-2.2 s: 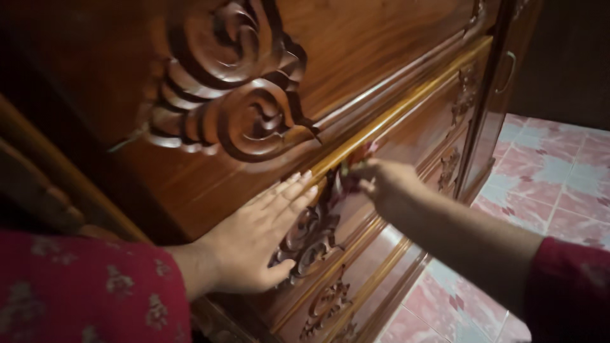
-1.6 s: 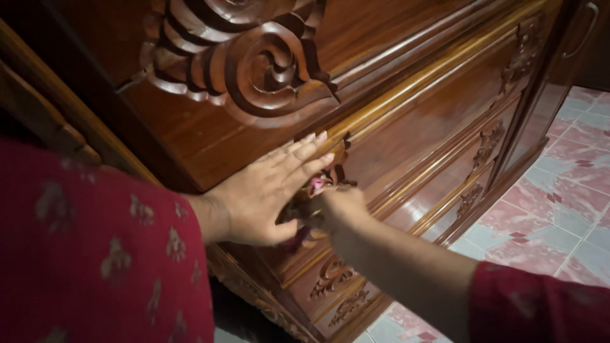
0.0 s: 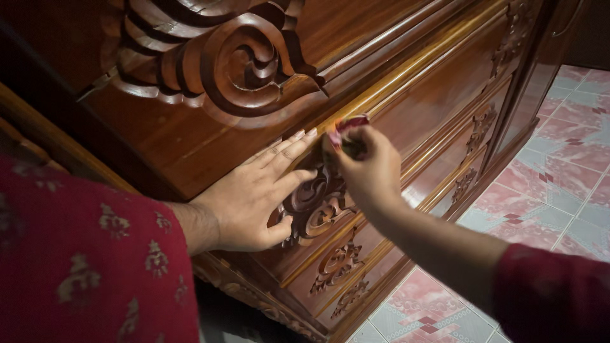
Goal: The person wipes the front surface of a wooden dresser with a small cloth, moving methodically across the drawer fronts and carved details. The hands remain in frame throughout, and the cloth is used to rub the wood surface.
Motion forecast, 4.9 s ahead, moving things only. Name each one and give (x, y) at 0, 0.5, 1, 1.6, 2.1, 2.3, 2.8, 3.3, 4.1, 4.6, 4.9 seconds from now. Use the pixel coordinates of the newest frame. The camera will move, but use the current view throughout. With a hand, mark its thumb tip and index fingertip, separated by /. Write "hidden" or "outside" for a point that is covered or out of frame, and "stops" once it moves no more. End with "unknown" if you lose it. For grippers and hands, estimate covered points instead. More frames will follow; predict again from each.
small pink and green patterned cloth: (345, 136) (343, 162) (338, 159) (332, 182) (335, 161) (353, 118) (367, 117) (363, 203) (347, 200) (355, 223) (348, 178)
left hand: (290, 219)/(307, 171) (291, 214)/(300, 187) (291, 215)/(295, 185) (293, 214)/(310, 136) (295, 216)/(314, 137) (296, 214)/(314, 138) (294, 212)/(314, 142) (293, 212)/(313, 142) (292, 209)/(314, 141) (292, 211)/(316, 142) (292, 208)/(317, 145)
right hand: (334, 149)/(340, 142) (344, 157)/(346, 137) (339, 159)/(337, 152) (334, 174)/(339, 155) (335, 144)/(337, 141) (356, 103)/(354, 92) (359, 109)/(365, 107) (357, 176)/(359, 184) (345, 177)/(341, 161) (346, 191)/(346, 181) (355, 123)/(366, 115)

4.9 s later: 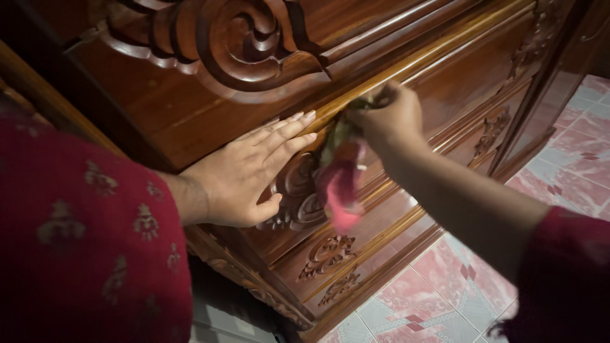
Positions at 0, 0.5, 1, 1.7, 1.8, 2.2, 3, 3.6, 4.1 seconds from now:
small pink and green patterned cloth: (341, 170) (360, 168) (356, 179) (339, 199) (349, 219) (339, 173) (318, 200) (244, 272) (266, 207)
left hand: (279, 196)/(308, 131) (281, 196)/(308, 131) (281, 196)/(310, 133) (280, 197)/(310, 134) (280, 197)/(309, 134) (279, 196)/(308, 132) (247, 198)/(273, 131) (185, 227)/(206, 168) (205, 239)/(227, 157)
right hand: (352, 112)/(364, 106) (355, 128)/(349, 126) (356, 142)/(346, 137) (328, 162)/(334, 151) (342, 185)/(334, 186) (337, 143)/(330, 136) (328, 179)/(308, 186) (242, 234)/(228, 232) (264, 187)/(285, 179)

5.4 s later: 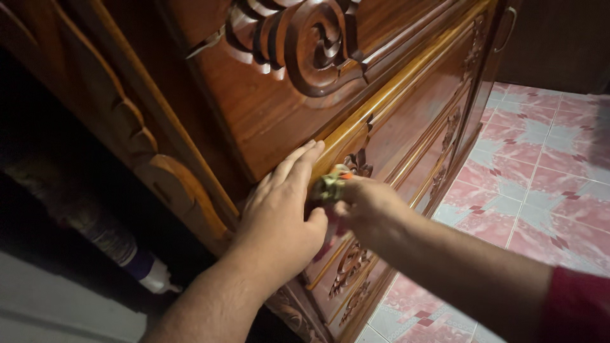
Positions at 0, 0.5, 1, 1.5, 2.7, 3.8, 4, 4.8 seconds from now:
small pink and green patterned cloth: (330, 192) (332, 196) (342, 178) (327, 181) (349, 208) (333, 207) (319, 234) (331, 246)
left hand: (315, 213)/(315, 145) (317, 213)/(323, 165) (309, 213)/(320, 155) (315, 221)/(319, 149) (341, 200)/(339, 191) (319, 167)/(347, 124) (315, 171)/(347, 127) (304, 203)/(326, 139)
right hand: (334, 188)/(326, 184) (327, 182)/(326, 179) (325, 186)/(326, 179) (330, 177)/(327, 166) (348, 198)/(326, 205) (342, 192)/(333, 200) (321, 226)/(317, 232) (342, 236)/(333, 233)

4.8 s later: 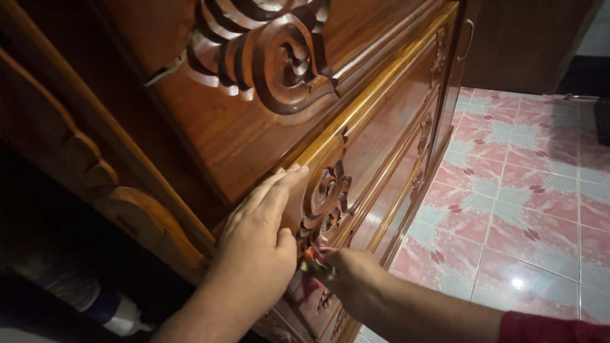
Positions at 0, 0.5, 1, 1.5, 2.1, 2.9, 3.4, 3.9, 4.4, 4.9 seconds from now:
small pink and green patterned cloth: (314, 265) (323, 261) (323, 255) (345, 218) (349, 178) (352, 191) (353, 192) (351, 200) (338, 240) (343, 208)
left hand: (282, 230)/(300, 165) (279, 239)/(294, 171) (310, 231)/(309, 159) (345, 229)/(322, 144) (348, 219)/(316, 148) (342, 217)/(313, 143) (336, 218)/(316, 140) (333, 223)/(313, 141) stops
right hand: (324, 254)/(315, 252) (326, 248)/(315, 249) (321, 232)/(314, 237) (346, 205)/(343, 206) (356, 164)/(350, 170) (355, 182)/(354, 183) (357, 177)/(353, 180) (353, 193)/(356, 188) (334, 234)/(335, 239) (347, 196)/(345, 200)

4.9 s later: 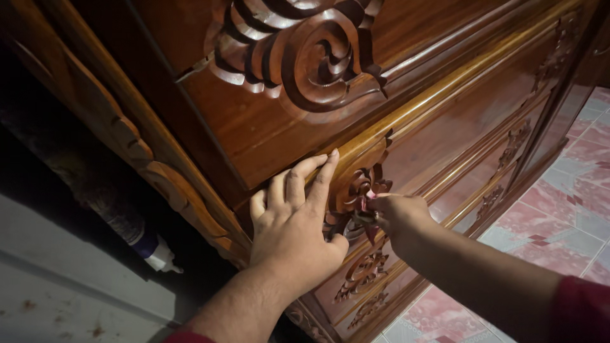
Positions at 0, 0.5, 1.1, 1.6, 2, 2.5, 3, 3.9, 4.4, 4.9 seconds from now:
small pink and green patterned cloth: (368, 212) (371, 203) (370, 224) (379, 226) (384, 227) (362, 233) (366, 215) (369, 236) stops
right hand: (376, 201)/(372, 203) (376, 202)/(368, 203) (379, 214)/(374, 213) (381, 214)/(375, 215) (388, 210)/(381, 212) (371, 219)/(369, 216) (381, 201)/(377, 203) (367, 220)/(364, 224) (362, 216)/(361, 213) (364, 214)/(357, 211)

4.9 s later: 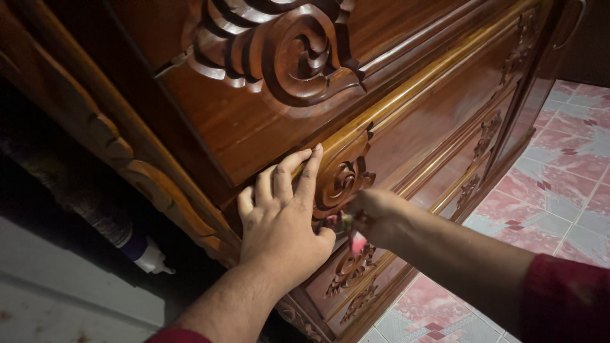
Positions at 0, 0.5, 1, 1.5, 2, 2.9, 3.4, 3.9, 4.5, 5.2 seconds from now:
small pink and green patterned cloth: (350, 230) (346, 229) (342, 220) (337, 181) (330, 186) (343, 220) (355, 223) (343, 237) (326, 221) (213, 213)
left hand: (324, 231)/(314, 141) (320, 231)/(314, 142) (324, 233)/(313, 139) (325, 225)/(318, 139) (317, 230)/(315, 141) (315, 235)/(313, 141) (322, 231)/(313, 142) (328, 228)/(312, 142) (322, 233)/(306, 145) (246, 269)/(228, 241)
right hand: (346, 211)/(340, 208) (348, 212)/(344, 210) (347, 225)/(346, 217) (350, 169)/(346, 166) (336, 163)/(333, 166) (347, 212)/(337, 212) (365, 211)/(357, 215) (347, 223)/(344, 222) (313, 211)/(306, 217) (234, 237)/(204, 227)

